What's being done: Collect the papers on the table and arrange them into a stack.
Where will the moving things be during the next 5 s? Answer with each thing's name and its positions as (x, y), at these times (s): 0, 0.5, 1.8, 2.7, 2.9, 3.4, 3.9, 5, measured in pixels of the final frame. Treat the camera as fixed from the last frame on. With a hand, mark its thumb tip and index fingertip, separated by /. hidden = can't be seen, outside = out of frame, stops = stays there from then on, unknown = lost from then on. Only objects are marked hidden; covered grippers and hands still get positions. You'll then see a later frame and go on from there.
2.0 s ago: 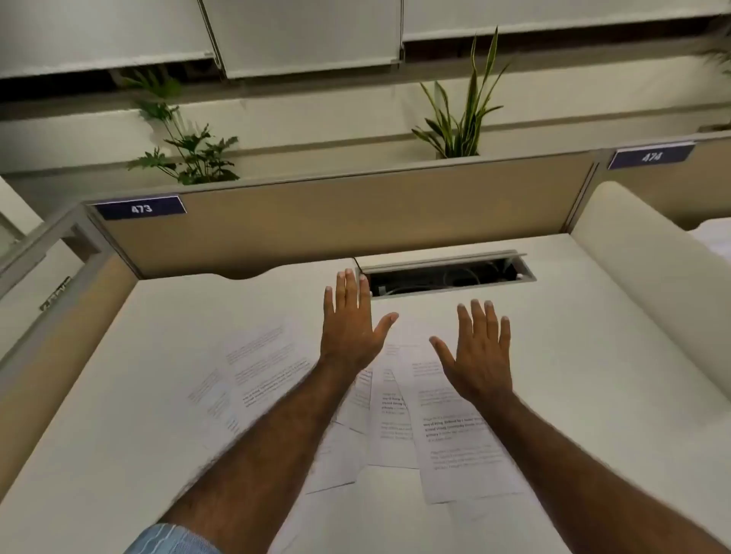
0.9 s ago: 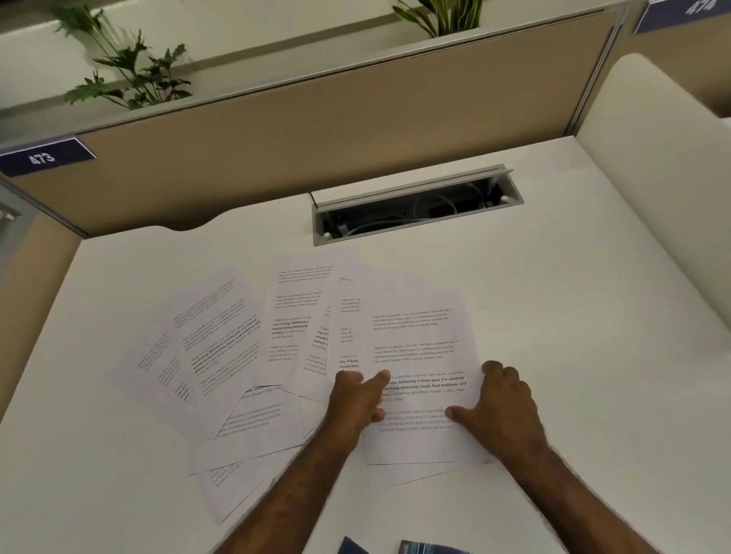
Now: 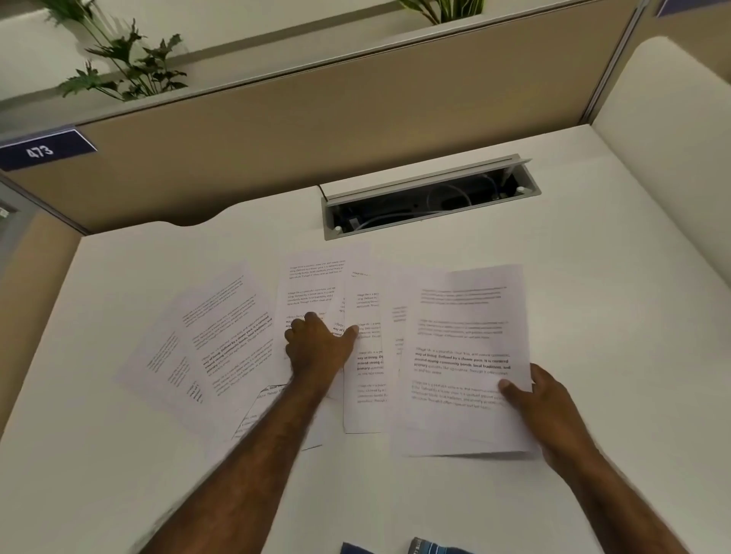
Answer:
stack of printed white papers: (466, 360) (427, 348) (441, 328) (421, 305) (393, 329) (360, 334) (365, 329) (278, 371)
printed white sheet: (313, 299) (313, 299) (313, 299) (313, 299) (322, 320) (309, 316) hidden hidden
left hand: (357, 326)/(314, 321) (371, 333)/(362, 326) (403, 326)/(381, 291) (336, 319)/(314, 322) (324, 333)/(282, 339) (322, 328)/(312, 331) (334, 330)/(332, 314) (199, 365)/(158, 407)
right hand: (504, 381)/(503, 366) (464, 376)/(469, 359) (482, 335)/(494, 302) (470, 343)/(466, 327) (440, 352)/(435, 339) (405, 346)/(403, 335) (411, 341)/(414, 334) (323, 364)/(317, 348)

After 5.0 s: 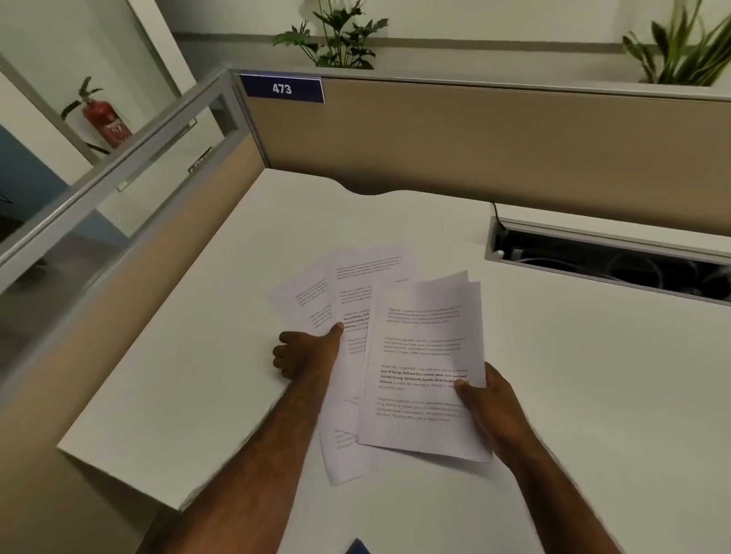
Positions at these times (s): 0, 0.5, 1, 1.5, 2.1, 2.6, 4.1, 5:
stack of printed white papers: (424, 368) (419, 370) (423, 366) (432, 367) (425, 393) (451, 410) (466, 410) (461, 399)
printed white sheets: (346, 308) (356, 297) (360, 285) (360, 308) (353, 326) hidden hidden hidden
printed white sheets: (345, 434) (345, 434) (345, 434) (345, 434) (345, 434) (345, 434) (385, 394) (405, 329)
left hand: (344, 325)/(294, 343) (356, 324)/(341, 314) (363, 320)/(351, 303) (375, 344)/(362, 322) (390, 366)/(381, 352) (423, 377)/(427, 351) (395, 370)/(393, 353) (431, 371)/(422, 353)
right hand: (460, 381)/(457, 362) (455, 380)/(452, 365) (462, 382)/(456, 365) (469, 385)/(464, 365) (464, 397)/(458, 381) (500, 389)/(504, 373) (511, 426)/(510, 402) (513, 398)/(524, 387)

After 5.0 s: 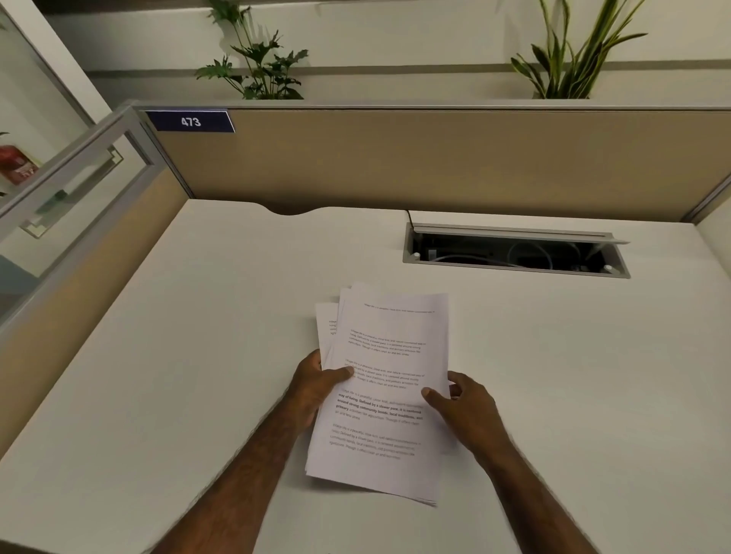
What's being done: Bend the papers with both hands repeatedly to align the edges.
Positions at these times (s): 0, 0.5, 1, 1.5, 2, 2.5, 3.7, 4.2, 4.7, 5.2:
stack of printed white papers: (383, 394) (372, 378) (404, 322) (408, 321) (420, 324) (417, 319) (416, 315) (418, 346) (429, 335) (437, 322)
left hand: (353, 372)/(345, 357) (356, 355)/(351, 334) (356, 334)/(354, 312) (365, 313)/(356, 284) (385, 333)/(367, 305) (394, 349)/(382, 331) (389, 346)/(388, 325) (356, 326)/(356, 312) (370, 337)/(362, 320) (379, 323)/(369, 307)
right hand: (426, 385)/(439, 373) (419, 375)/(442, 362) (447, 353)/(456, 328) (453, 345)/(457, 318) (457, 357)/(459, 331) (456, 372)/(454, 348) (461, 370)/(464, 350) (490, 370)/(481, 354) (487, 366)/(495, 342) (499, 356)/(505, 334)

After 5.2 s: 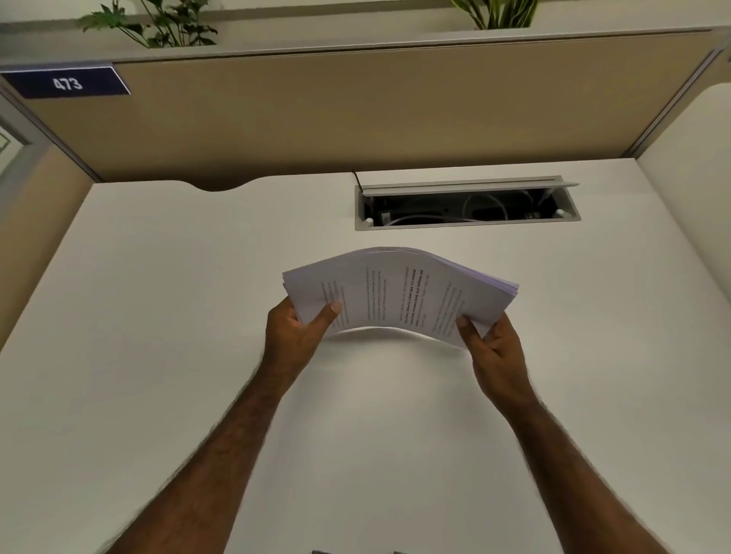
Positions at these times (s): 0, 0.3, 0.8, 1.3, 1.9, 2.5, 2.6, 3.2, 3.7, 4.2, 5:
stack of printed white papers: (396, 294) (401, 290) (405, 290) (391, 293) (411, 298) (397, 285) (400, 278) (401, 289) (406, 286) (372, 279) (396, 300)
left hand: (335, 304)/(321, 288) (343, 304)/(327, 288) (339, 308)/(327, 297) (340, 310)/(333, 300) (370, 347)/(360, 323) (363, 296)/(362, 282) (360, 290)/(360, 282) (365, 312)/(360, 302) (366, 315)/(362, 304) (365, 315)/(354, 294) (316, 290)/(319, 273)
right hand: (464, 320)/(468, 296) (469, 321)/(471, 298) (472, 325)/(474, 303) (477, 323)/(491, 306) (437, 331)/(442, 305) (453, 307)/(440, 290) (456, 304)/(444, 285) (443, 321)/(434, 304) (443, 323)/(439, 304) (420, 344)/(425, 320) (476, 318)/(465, 307)

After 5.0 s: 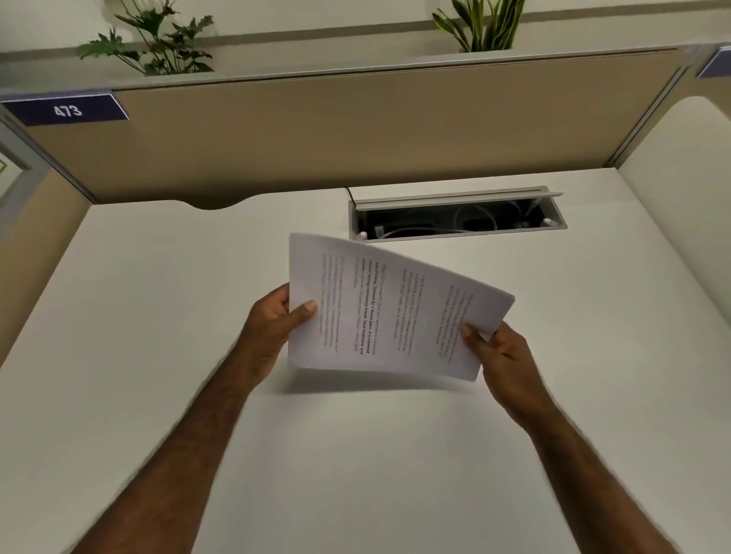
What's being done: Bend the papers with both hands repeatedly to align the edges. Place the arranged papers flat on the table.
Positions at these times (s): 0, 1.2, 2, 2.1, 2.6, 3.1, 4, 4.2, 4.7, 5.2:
stack of printed white papers: (391, 311) (390, 294) (389, 308) (390, 308) (418, 318) (410, 315) (401, 297) (396, 287) (326, 272) (283, 238)
left hand: (313, 304)/(315, 287) (336, 339)/(325, 315) (335, 349)/(334, 328) (345, 355)/(340, 333) (378, 370)/(370, 344) (346, 310)/(354, 297) (342, 337)/(349, 314) (339, 331)/(344, 321) (278, 312)/(279, 306) (241, 261)/(244, 260)
right hand: (469, 326)/(458, 316) (451, 339)/(448, 317) (487, 309)/(469, 330) (461, 325)/(443, 330) (454, 334)/(456, 313) (461, 324)/(450, 307) (445, 342)/(440, 322) (443, 335)/(438, 324) (372, 304)/(366, 296) (318, 258)/(319, 258)

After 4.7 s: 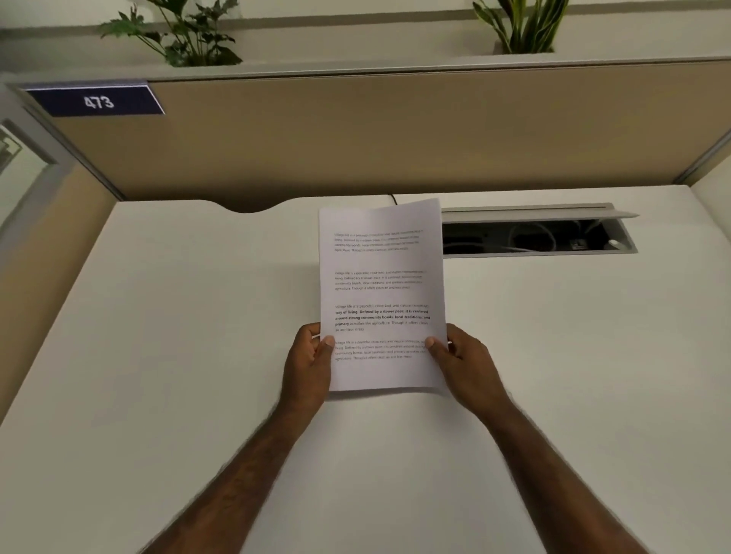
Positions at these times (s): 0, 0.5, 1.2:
stack of printed white papers: (383, 297) (328, 251) (327, 250)
left hand: (328, 338)/(328, 331) (282, 274)/(284, 273) (278, 272)/(284, 270)
right hand: (435, 337)/(426, 326) (367, 276)/(366, 274) (362, 268)/(370, 272)

